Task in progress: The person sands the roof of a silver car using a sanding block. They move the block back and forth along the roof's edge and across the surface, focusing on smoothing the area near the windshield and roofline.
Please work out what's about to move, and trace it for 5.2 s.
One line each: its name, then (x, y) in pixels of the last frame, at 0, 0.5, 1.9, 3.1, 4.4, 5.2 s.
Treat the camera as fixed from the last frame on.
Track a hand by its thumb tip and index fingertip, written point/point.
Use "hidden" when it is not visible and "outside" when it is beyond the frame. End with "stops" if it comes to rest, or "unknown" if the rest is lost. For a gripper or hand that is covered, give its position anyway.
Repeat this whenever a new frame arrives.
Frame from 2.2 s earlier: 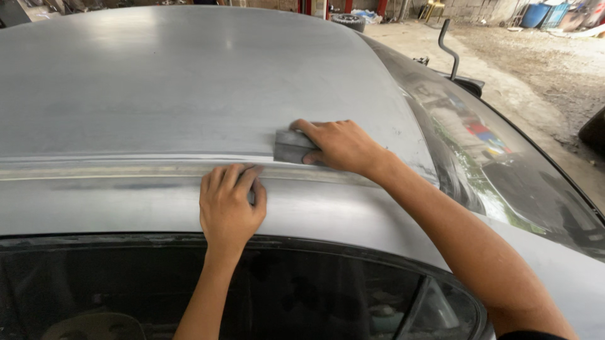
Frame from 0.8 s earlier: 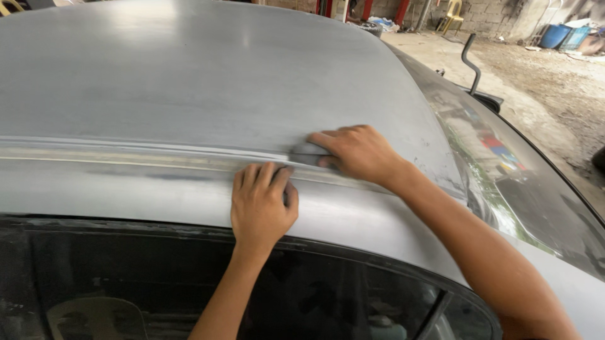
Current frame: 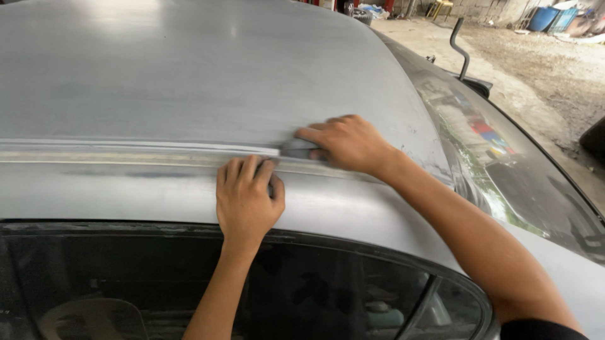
sanding block wrapped in grey sandpaper: (304, 149) (295, 149) (359, 158) (323, 155) (321, 155) (315, 152)
left hand: (270, 174)/(272, 162) (268, 174)/(271, 161) (252, 174)/(259, 163) (258, 175)/(265, 162) (262, 178)/(266, 164) (265, 178)/(269, 163)
right hand: (313, 157)/(304, 136) (308, 157)/(298, 136) (358, 168)/(353, 147) (339, 155)/(335, 147) (327, 158)/(316, 143) (326, 154)/(317, 143)

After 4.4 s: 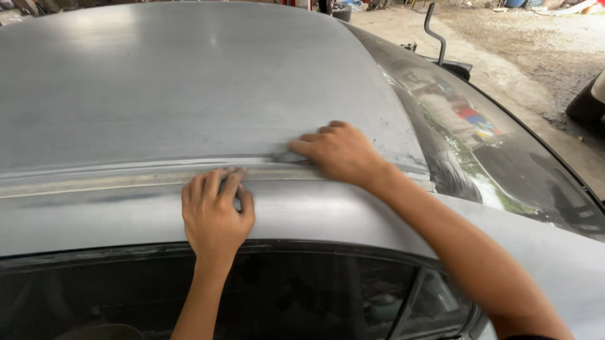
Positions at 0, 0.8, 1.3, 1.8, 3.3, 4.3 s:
sanding block wrapped in grey sandpaper: (297, 157) (291, 154) (318, 151) (392, 151) (378, 157) (485, 194)
left hand: (238, 186)/(241, 172) (242, 186)/(244, 171) (238, 184)/(242, 171) (230, 184)/(233, 177) (214, 192)/(225, 183) (163, 212)/(173, 199)
right hand: (303, 159)/(291, 145) (302, 155)/(292, 145) (326, 148)/(311, 139) (392, 164)/(391, 141) (371, 167)/(376, 147) (471, 191)/(482, 171)

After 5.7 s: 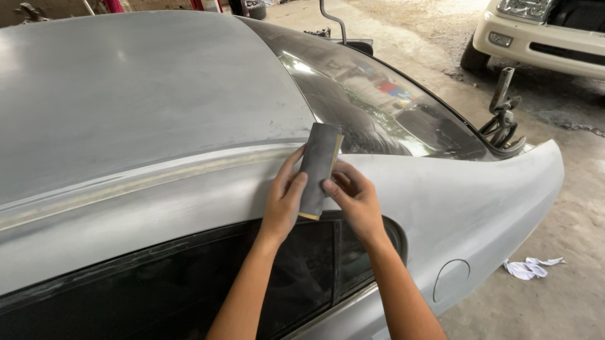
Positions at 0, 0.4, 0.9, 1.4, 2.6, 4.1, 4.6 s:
sanding block wrapped in grey sandpaper: (319, 170) (301, 159) (300, 165) (318, 147) (309, 153) (271, 138) (269, 141)
left hand: (306, 173)/(305, 144) (294, 175)/(292, 168) (284, 173)/(282, 171) (326, 178)/(319, 159) (295, 179)/(293, 137) (183, 184)/(172, 164) (188, 188)/(178, 168)
right hand: (325, 182)/(324, 168) (297, 197)/(305, 154) (312, 173)/(334, 128) (323, 142)/(327, 128) (315, 170)/(306, 140) (282, 137)/(284, 132) (264, 139)/(267, 137)

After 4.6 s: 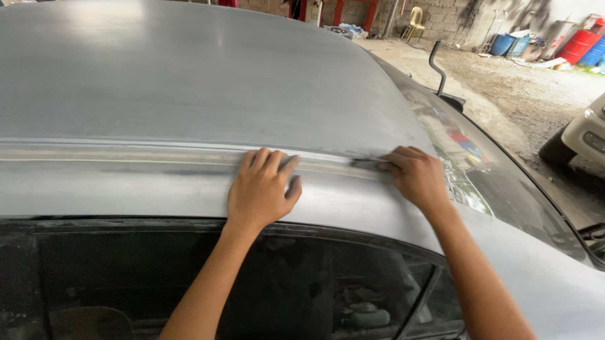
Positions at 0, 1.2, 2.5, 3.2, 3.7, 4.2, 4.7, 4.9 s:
sanding block wrapped in grey sandpaper: (376, 164) (317, 154) (298, 150) (315, 149) (307, 150) (308, 148) (321, 145) (321, 148)
left hand: (298, 180)/(294, 160) (259, 171)/(253, 153) (259, 170)/(252, 154) (262, 168)/(253, 153) (257, 168)/(250, 153) (258, 169)/(250, 153) (311, 146)/(319, 125) (299, 142)/(331, 120)
right hand: (372, 160)/(375, 160) (325, 157)/(330, 150) (309, 152)/(315, 144) (323, 149)/(328, 144) (314, 152)/(319, 145) (315, 152)/(320, 146) (314, 152)/(323, 139) (327, 162)/(336, 129)

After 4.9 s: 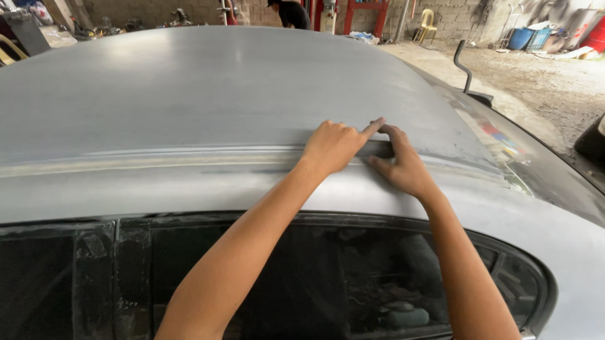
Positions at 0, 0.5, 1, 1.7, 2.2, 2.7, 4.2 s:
sanding block wrapped in grey sandpaper: (367, 148) (370, 152) (346, 153) (314, 148) (283, 152) (225, 148) (157, 149)
left hand: (345, 144)/(375, 121) (362, 149)/(361, 154) (351, 151)/(348, 159) (328, 147)/(325, 153) (289, 148)/(289, 157) (239, 143)/(241, 150) (164, 149)/(166, 156)
right hand: (374, 160)/(381, 129) (410, 152)/(401, 136) (406, 159)/(396, 135) (379, 150)/(369, 137) (387, 150)/(379, 139) (403, 144)/(395, 141) (276, 138)/(279, 132)

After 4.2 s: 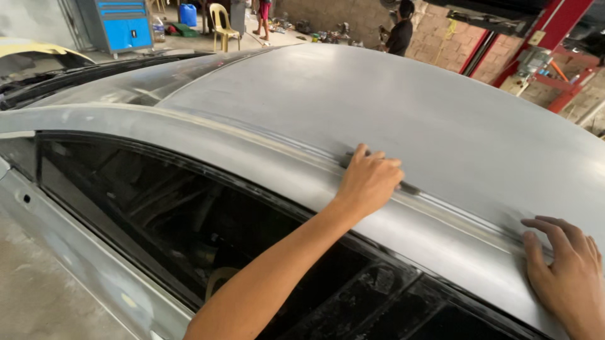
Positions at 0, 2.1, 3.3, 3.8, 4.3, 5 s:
sanding block wrapped in grey sandpaper: (380, 175) (259, 143) (241, 132) (252, 138) (245, 143) (243, 142)
left hand: (388, 178)/(384, 185) (261, 143)/(262, 143) (235, 140)/(237, 127) (240, 142)/(244, 131) (239, 148)/(242, 140) (236, 144)/(245, 144)

